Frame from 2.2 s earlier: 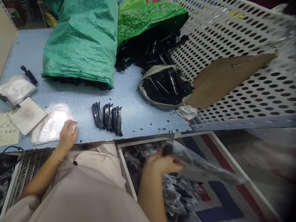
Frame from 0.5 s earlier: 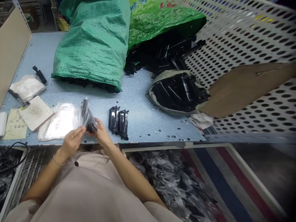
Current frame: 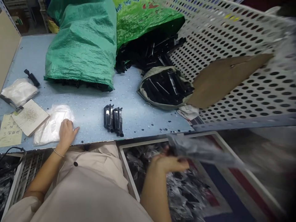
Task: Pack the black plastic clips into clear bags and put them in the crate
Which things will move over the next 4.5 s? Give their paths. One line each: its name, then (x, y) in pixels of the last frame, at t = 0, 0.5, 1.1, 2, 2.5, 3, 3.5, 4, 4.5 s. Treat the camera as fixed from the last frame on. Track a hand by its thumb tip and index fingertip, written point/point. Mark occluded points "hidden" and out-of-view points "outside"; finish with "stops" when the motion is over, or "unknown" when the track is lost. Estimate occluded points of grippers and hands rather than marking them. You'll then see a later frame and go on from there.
bunch of black plastic clips: (108, 117) (108, 117) (79, 112) (81, 131) hidden hidden hidden hidden hidden
bunch of black plastic clips: (118, 121) (118, 121) (118, 121) (118, 121) (118, 121) (118, 121) (88, 116) (70, 115) (77, 108)
left hand: (77, 127)/(74, 123) (67, 123)/(67, 124) (68, 124)/(64, 124) (72, 134)/(78, 125) (76, 128)/(74, 124) (61, 124)/(61, 125) (63, 126)/(62, 124) (53, 128)/(51, 124) (61, 124)/(62, 125)
right hand: (176, 143)/(171, 138) (156, 127)/(157, 121) (83, 117)/(79, 119) (82, 136)/(82, 132) unknown

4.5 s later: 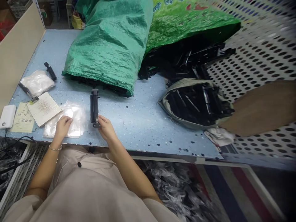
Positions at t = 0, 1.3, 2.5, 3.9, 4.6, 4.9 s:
bunch of black plastic clips: (94, 108) (96, 118) (88, 112) (95, 127) hidden hidden
clear plastic bag: hidden hidden hidden hidden (110, 127) (102, 126)
left hand: (72, 120)/(73, 122) (85, 126)/(78, 123) (75, 120)/(75, 120) (82, 133)/(89, 125) (96, 123)/(97, 113) (87, 122)/(83, 111)
right hand: (95, 116)/(92, 115) (95, 127)/(92, 128) (88, 121)/(84, 121) (94, 133)/(94, 129) unknown

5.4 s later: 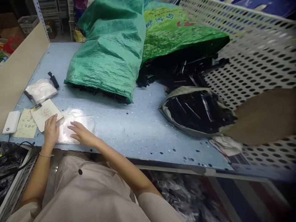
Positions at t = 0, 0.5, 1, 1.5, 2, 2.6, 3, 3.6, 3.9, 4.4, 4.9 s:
clear plastic bag: (83, 126) (72, 123) hidden hidden hidden hidden hidden hidden hidden hidden hidden
black plastic clip: hidden hidden hidden hidden (123, 119) (118, 132) (109, 127) (109, 134) stops
black plastic clip: hidden hidden hidden hidden (96, 106) (96, 106) (96, 106) (96, 118) (101, 125) (95, 128) (96, 139)
black plastic clip: hidden hidden hidden hidden (97, 94) (97, 94) (97, 94) (97, 94) (97, 94) (97, 94) (90, 114)
left hand: (57, 125)/(57, 114) (48, 125)/(52, 114) (69, 113)/(71, 105) (96, 91)/(93, 89) (114, 119)/(116, 112) (114, 133)/(108, 119) (103, 123)/(101, 115) (93, 112)/(96, 108) (102, 119)/(103, 115) (94, 121)/(93, 119) (91, 110)/(87, 105)
right hand: (73, 135)/(70, 127) (54, 137)/(55, 131) (106, 95)/(106, 89) (116, 103)/(115, 96) (120, 120)/(111, 124) (113, 126)/(114, 125) (106, 139)/(108, 144) (103, 117)/(94, 126) (106, 112)/(105, 119) (97, 110)/(98, 110) (99, 118)/(98, 116)

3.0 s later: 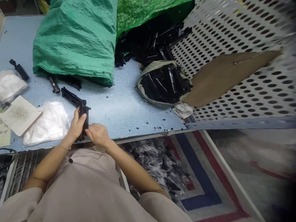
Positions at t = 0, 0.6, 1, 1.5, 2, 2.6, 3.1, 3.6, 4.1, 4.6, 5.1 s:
black plastic clip: (83, 120) (80, 131) (80, 131) (80, 131) (80, 131) hidden hidden hidden hidden hidden hidden
black plastic clip: (71, 97) (73, 111) (78, 118) (75, 120) (78, 132) hidden hidden hidden hidden hidden hidden
black plastic clip: (71, 82) (71, 82) (71, 82) (71, 82) (66, 108) (69, 114) (74, 129) hidden hidden hidden hidden
black plastic clip: (54, 84) (54, 84) (54, 84) (54, 84) (54, 84) (54, 84) (54, 86) (71, 114) (69, 114) (77, 126) (77, 125)
left hand: (82, 113)/(80, 106) (69, 105)/(73, 99) (79, 111)/(81, 106) (74, 114)/(74, 111) (67, 103)/(63, 97) (68, 107)/(67, 102) (75, 115)/(75, 115) (73, 110)/(74, 108) (70, 107)/(66, 104) (76, 118)/(76, 113) (76, 118)/(74, 110)
right hand: (87, 129)/(91, 133) (80, 108)/(75, 119) (83, 103)/(84, 109) (76, 100)/(77, 100) (77, 110)/(77, 107) (74, 127)/(78, 128) (54, 90)/(58, 90) (73, 104)/(76, 108) (72, 129)/(76, 129) (88, 74)/(90, 70) (92, 90)/(91, 88)

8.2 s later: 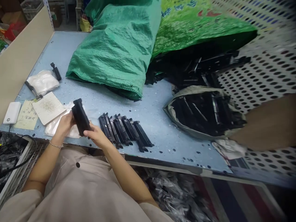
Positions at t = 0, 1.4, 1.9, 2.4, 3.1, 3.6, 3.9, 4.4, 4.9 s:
bunch of black plastic clips: (81, 117) (129, 122) hidden hidden hidden hidden hidden hidden hidden
bunch of black plastic clips: (106, 128) (106, 128) (106, 128) (106, 128) (100, 115) (95, 118) (104, 120) (122, 127) (123, 152)
clear plastic bag: hidden hidden hidden hidden hidden hidden (88, 122) (101, 133) (137, 126)
left hand: (74, 113)/(76, 118) (120, 144)/(133, 136) (82, 122)/(77, 117) (74, 120)/(73, 121) (76, 118)/(76, 119) (79, 124)/(74, 123) (79, 118)/(83, 118) (90, 123)/(89, 122) (113, 122)/(112, 123)
right hand: (85, 129)/(82, 127) (133, 133)/(137, 126) unknown

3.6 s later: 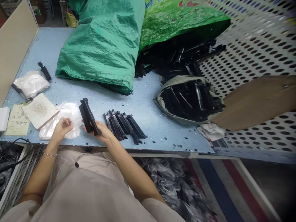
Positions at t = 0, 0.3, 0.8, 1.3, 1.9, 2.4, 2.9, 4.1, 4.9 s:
bunch of black plastic clips: (89, 117) (98, 118) (116, 124) (119, 149) (130, 133) (118, 124) (106, 125) hidden hidden
clear plastic bag: hidden (82, 122) (96, 132) (130, 120) (142, 114) (121, 111) (109, 117) hidden hidden
bunch of black plastic clips: (136, 128) (136, 128) (136, 128) (136, 128) (136, 128) (136, 128) (136, 128) (136, 128) (125, 117)
left hand: (73, 125)/(68, 124) (73, 119)/(77, 118) (84, 123)/(83, 122) (107, 120)/(106, 120) (123, 136)/(123, 125) (117, 130)/(115, 124) (106, 125)/(100, 125) (82, 122)/(80, 120) (78, 118)/(77, 119)
right hand: (89, 122)/(85, 121) (98, 123)/(95, 123) (113, 130)/(112, 132) (120, 156)/(120, 158) (132, 139)/(150, 127) (124, 135)/(125, 122) (121, 132)/(117, 130) (165, 170)/(163, 164) (126, 127)/(121, 126)

